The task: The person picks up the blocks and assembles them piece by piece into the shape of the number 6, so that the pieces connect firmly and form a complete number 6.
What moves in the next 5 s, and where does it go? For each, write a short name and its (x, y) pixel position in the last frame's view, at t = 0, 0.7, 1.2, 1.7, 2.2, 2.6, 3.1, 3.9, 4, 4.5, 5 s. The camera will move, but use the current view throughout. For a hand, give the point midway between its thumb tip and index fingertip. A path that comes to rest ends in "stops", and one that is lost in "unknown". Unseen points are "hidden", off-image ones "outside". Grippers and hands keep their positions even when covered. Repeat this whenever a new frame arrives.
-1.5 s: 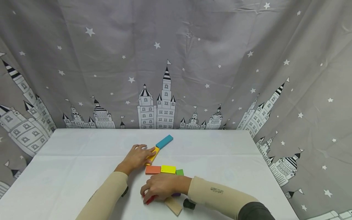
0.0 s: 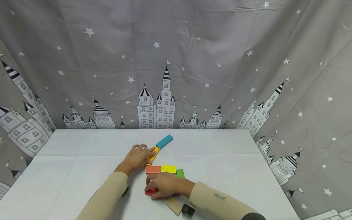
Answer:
plain wooden block: (174, 205) (174, 205) (174, 205) (174, 206) (174, 206) (167, 202) (151, 191) (142, 187) stops
right hand: (142, 195) (143, 198) (153, 200) (167, 211) (166, 212) (159, 208) (144, 195) (132, 189) stops

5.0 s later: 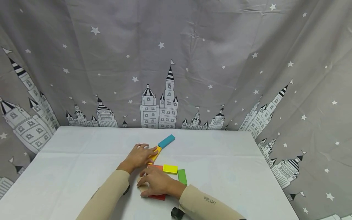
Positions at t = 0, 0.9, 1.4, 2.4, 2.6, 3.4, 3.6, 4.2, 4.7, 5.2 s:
left hand: (150, 157) (150, 157) (150, 157) (150, 157) (150, 157) (150, 157) (151, 158) (143, 168) (141, 185) (142, 190)
right hand: (133, 191) (146, 182) (150, 189) (148, 196) stops

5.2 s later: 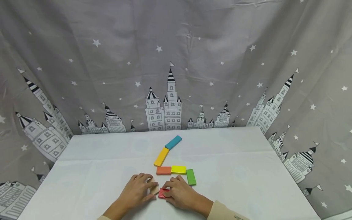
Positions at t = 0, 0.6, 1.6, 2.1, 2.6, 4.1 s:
plain wooden block: (153, 188) (153, 186) (152, 178) (152, 176) (151, 174) (151, 172)
left hand: (151, 191) (149, 189) (146, 179) (146, 175) (145, 173) (146, 170)

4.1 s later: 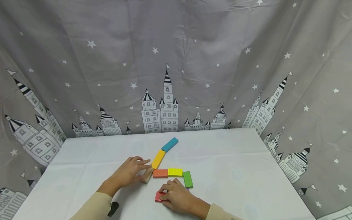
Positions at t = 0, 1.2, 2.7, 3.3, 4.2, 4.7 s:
red block: (161, 197) (163, 197) (147, 199) (143, 195) (142, 193) (142, 192)
left hand: (143, 173) (147, 166) stops
right hand: (153, 200) (155, 200) (141, 204) (135, 200) (134, 198) (134, 197)

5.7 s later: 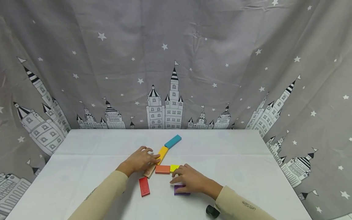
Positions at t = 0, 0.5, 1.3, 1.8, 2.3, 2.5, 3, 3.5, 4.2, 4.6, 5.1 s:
purple block: (182, 190) (182, 190) (171, 195) (159, 199) (154, 200) stops
green block: (190, 176) (190, 176) (190, 176) (190, 176) (190, 176) (190, 176) (190, 176) (190, 176) (190, 178) (190, 178) (188, 183)
right hand: (166, 187) (172, 193) (160, 197) (148, 201) (143, 203) (143, 202) (142, 202) (153, 191) (182, 179) (182, 180) (179, 187)

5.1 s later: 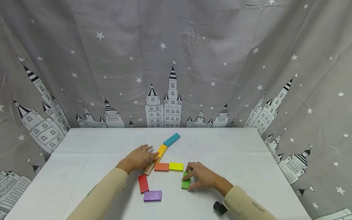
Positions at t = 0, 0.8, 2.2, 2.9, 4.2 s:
green block: (186, 180) (175, 187) (168, 190) stops
bright yellow block: (176, 167) (176, 167) (176, 167) (175, 167) (175, 174)
right hand: (178, 184) (166, 191) (165, 181) (167, 170) (166, 174)

